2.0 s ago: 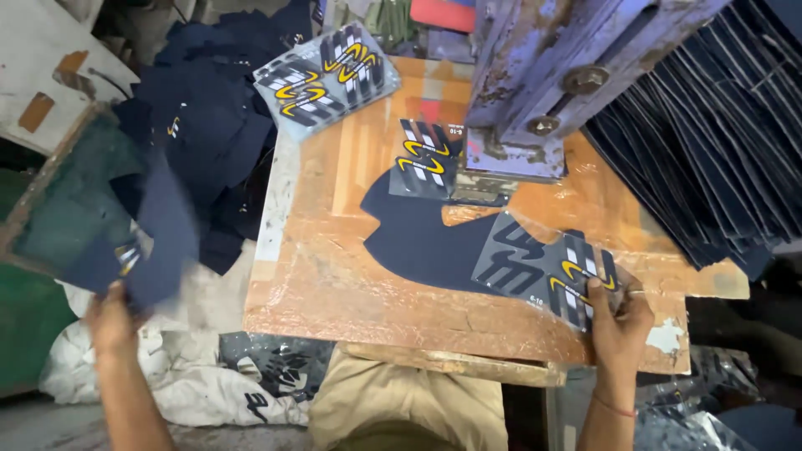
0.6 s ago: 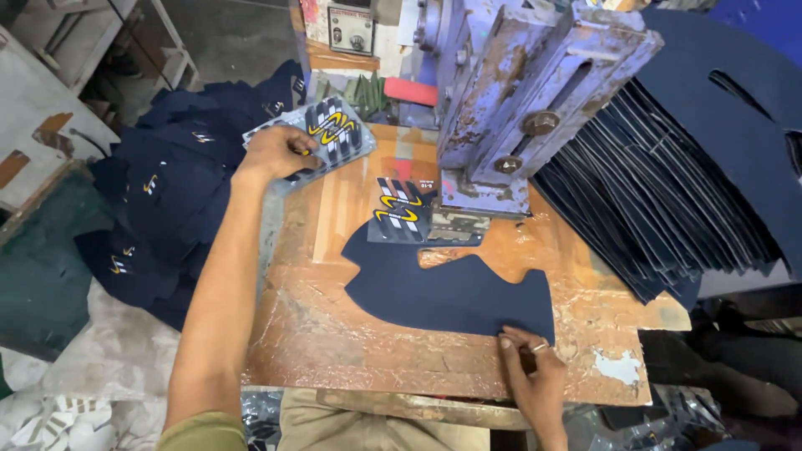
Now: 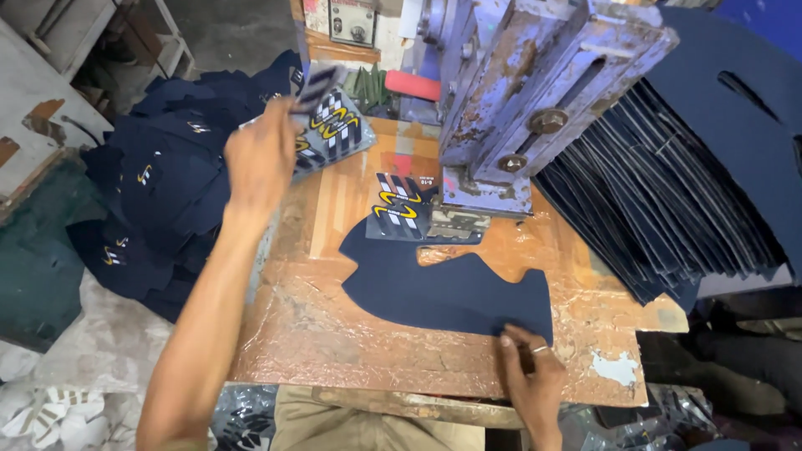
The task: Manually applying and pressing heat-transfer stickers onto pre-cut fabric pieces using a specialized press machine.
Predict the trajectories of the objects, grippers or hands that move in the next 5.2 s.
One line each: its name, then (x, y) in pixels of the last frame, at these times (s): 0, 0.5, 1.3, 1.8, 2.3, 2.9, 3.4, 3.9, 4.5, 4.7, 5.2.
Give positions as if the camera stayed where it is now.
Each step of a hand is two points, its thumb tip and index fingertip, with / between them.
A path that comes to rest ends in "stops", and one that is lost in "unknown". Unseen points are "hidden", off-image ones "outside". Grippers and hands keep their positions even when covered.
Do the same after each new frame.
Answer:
navy fabric shoe piece: (420, 291) (422, 295) (281, 361) (266, 371) stops
navy fabric shoe piece: (733, 81) (733, 81) (727, 89) (386, 340) (429, 307) (435, 306) (449, 304) (456, 296) (440, 293) stops
clear logo transfer sheet: (424, 213) (424, 213) (285, 268) (268, 286) stops
clear logo transfer sheet: (307, 98) (524, 335) (592, 355) (592, 355) (592, 355) (592, 355) (608, 374) (429, 220) (427, 210) stops
left hand: (291, 129)/(295, 120) (398, 264)/(376, 225) (277, 298)/(219, 237) (376, 289)/(380, 264) (422, 266)/(401, 202) (426, 257)/(406, 211) (425, 303)/(421, 251) (432, 289)/(419, 246) (432, 284)/(414, 233) stops
right hand: (509, 336)/(512, 326) (580, 348)/(580, 331) (760, 175)/(785, 144) (478, 429)/(455, 388) (478, 279)/(495, 242) (515, 297)/(543, 259) (689, 397)/(682, 376) (484, 250)/(484, 233) (475, 240)/(480, 234) stops

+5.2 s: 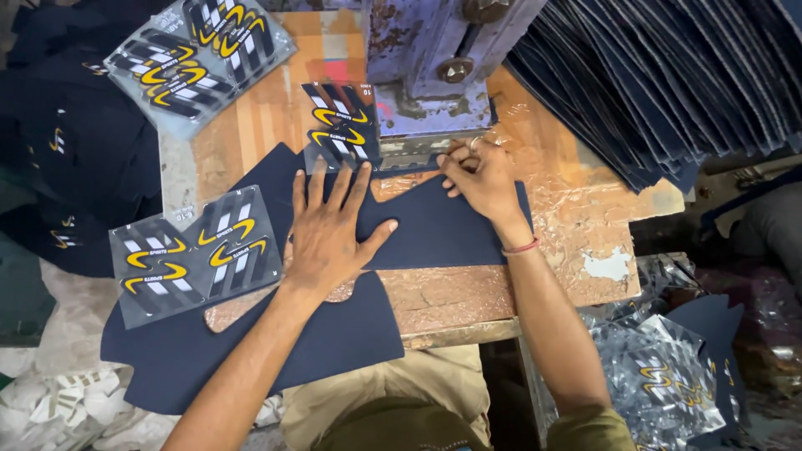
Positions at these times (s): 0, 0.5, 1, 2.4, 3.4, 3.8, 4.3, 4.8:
navy fabric shoe piece: (219, 357) (240, 358) (264, 376) outside hidden hidden hidden hidden
navy fabric shoe piece: (424, 236) (424, 236) (424, 236) (424, 236) (383, 230) (393, 251) (256, 358) (215, 363)
navy fabric shoe piece: outside outside outside outside outside outside outside (379, 309)
clear logo transfer sheet: (197, 254) (192, 260) (200, 294) (522, 201) (587, 242) (593, 262) stops
clear logo transfer sheet: (373, 132) (360, 139) (360, 139) (360, 139) (365, 135) (362, 156) (180, 275) (176, 255)
left hand: (393, 225)/(364, 164) (253, 221)/(221, 165) (221, 256)/(188, 237) (106, 292)/(89, 268) (321, 166)/(282, 119) (351, 177)/(311, 115) (198, 308)/(113, 245) (395, 267)/(351, 191)
right hand: (440, 159)/(446, 151) (454, 231)/(458, 218) (299, 260)/(284, 218) (485, 244)/(499, 233) (541, 253)/(547, 244) (785, 50)/outside outside (472, 276)/(480, 239)

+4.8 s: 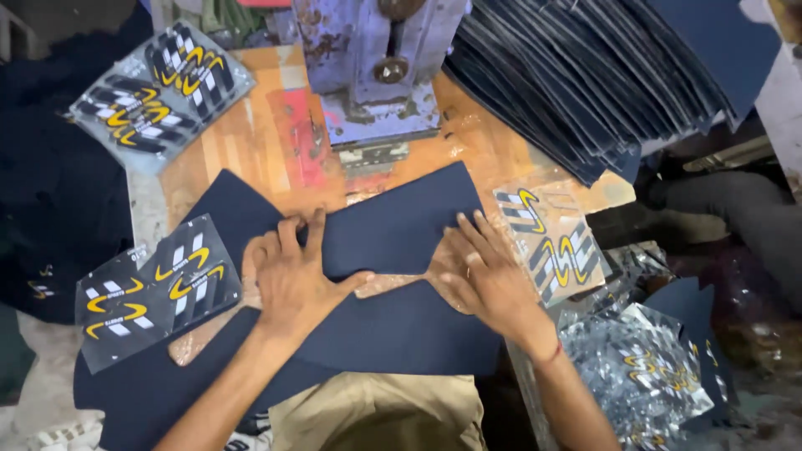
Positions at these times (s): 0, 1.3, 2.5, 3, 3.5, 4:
navy fabric shoe piece: (182, 388) (182, 388) (182, 388) (182, 388) (182, 388) (224, 383)
navy fabric shoe piece: (351, 313) (355, 243) (358, 231) stops
clear logo transfer sheet: (549, 241) (522, 246) (405, 154) (401, 156) (404, 144) (404, 144)
clear logo transfer sheet: (158, 291) (158, 291) (158, 291) (158, 291) (158, 291) (182, 327)
left hand: (369, 275)/(319, 207) (353, 242)/(326, 187) (359, 224)/(335, 175) (358, 226)/(335, 178) (275, 224)/(248, 172) (171, 298)/(141, 300)
right hand: (444, 275)/(448, 238) (583, 247)/(599, 224) (453, 143)/(451, 115) (448, 142)/(446, 117) (465, 192)/(472, 176) (357, 282)/(351, 262)

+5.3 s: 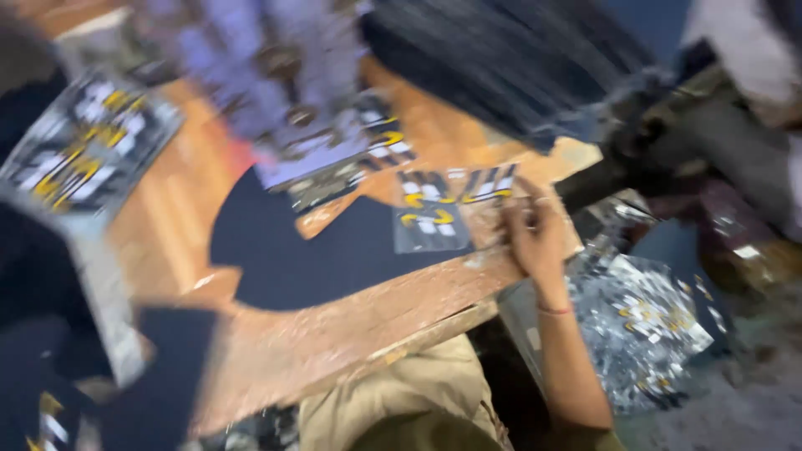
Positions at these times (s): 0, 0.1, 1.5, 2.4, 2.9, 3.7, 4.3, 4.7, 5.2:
navy fabric shoe piece: (113, 376) (7, 417) hidden hidden hidden hidden hidden hidden hidden
navy fabric shoe piece: (320, 266) (320, 266) (336, 265) (254, 399) outside stops
navy fabric shoe piece: outside outside outside outside (347, 325) (352, 264) (348, 271) (355, 265) (355, 265)
clear logo transfer sheet: (357, 157) (357, 157) (357, 157) (183, 322) (168, 324) stops
clear logo transfer sheet: (454, 207) (453, 198) (527, 233) (535, 245) (535, 245) (535, 245) (555, 261) (344, 234) (371, 171)
left hand: (52, 398)/(49, 397) (34, 408)/(35, 407) (286, 169)/(264, 150) (228, 353)/(165, 314) (334, 289)/(288, 230) (321, 219)/(254, 180) (327, 265)/(292, 217) (323, 258)/(300, 213) (330, 253)/(296, 206)
right hand: (517, 207)/(518, 183) (518, 206)/(519, 180) (510, 233)/(520, 241) outside (436, 346)/(432, 337) (385, 196)/(391, 153) (595, 250)/(608, 227) (401, 219)/(392, 193) (416, 149)/(410, 131)

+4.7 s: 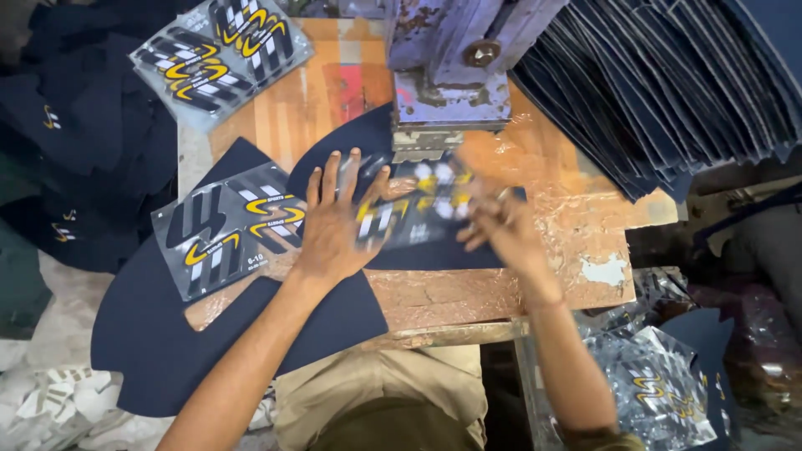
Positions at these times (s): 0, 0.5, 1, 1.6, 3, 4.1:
navy fabric shoe piece: (188, 353) (188, 353) (188, 353) (188, 353) (350, 327) (57, 263)
clear logo transfer sheet: (228, 231) (228, 231) (228, 231) (228, 231) (357, 222) (487, 229)
clear logo transfer sheet: (414, 203) (453, 153) (452, 150) (454, 152) (453, 145) (453, 145)
left hand: (390, 219)/(387, 167) (399, 215)/(385, 160) (397, 213)/(387, 160) (400, 214)/(389, 160) (314, 229)/(303, 184) (48, 305)/(48, 299)
right hand: (473, 207)/(471, 179) (504, 146)/(503, 128) (506, 146)/(507, 121) (508, 146)/(511, 121) (406, 228)/(415, 183) (525, 234)/(531, 223)

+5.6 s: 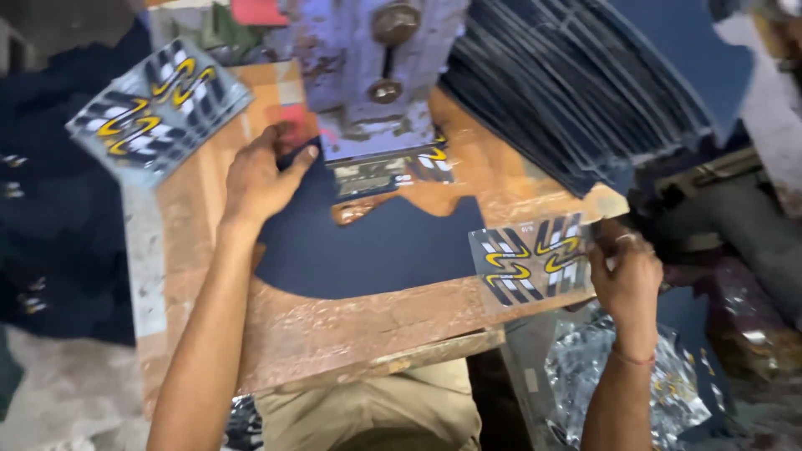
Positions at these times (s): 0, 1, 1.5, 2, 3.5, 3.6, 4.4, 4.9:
navy fabric shoe piece: (351, 253) (219, 395) (144, 425) stops
navy fabric shoe piece: (695, 50) (432, 174) (356, 302) (361, 257) (372, 257) stops
clear logo transfer sheet: (395, 169) (187, 296) stops
clear logo transfer sheet: (533, 261) (542, 255) (542, 255) (542, 255) (327, 164) (319, 157) (319, 163) (318, 171)
left hand: (311, 154)/(288, 127) (216, 280)/(235, 227) (358, 268)/(306, 207) (340, 203)/(281, 160) (346, 244)/(312, 196) (348, 244)/(312, 194) (350, 245)/(311, 197) (335, 256)/(304, 205)
right hand: (592, 240)/(603, 220) (528, 293)/(514, 278) (424, 261)/(433, 212) (401, 194)/(412, 154) (394, 181)/(397, 171) (393, 181)/(396, 171) (388, 181)/(392, 180) (405, 214)/(414, 207)

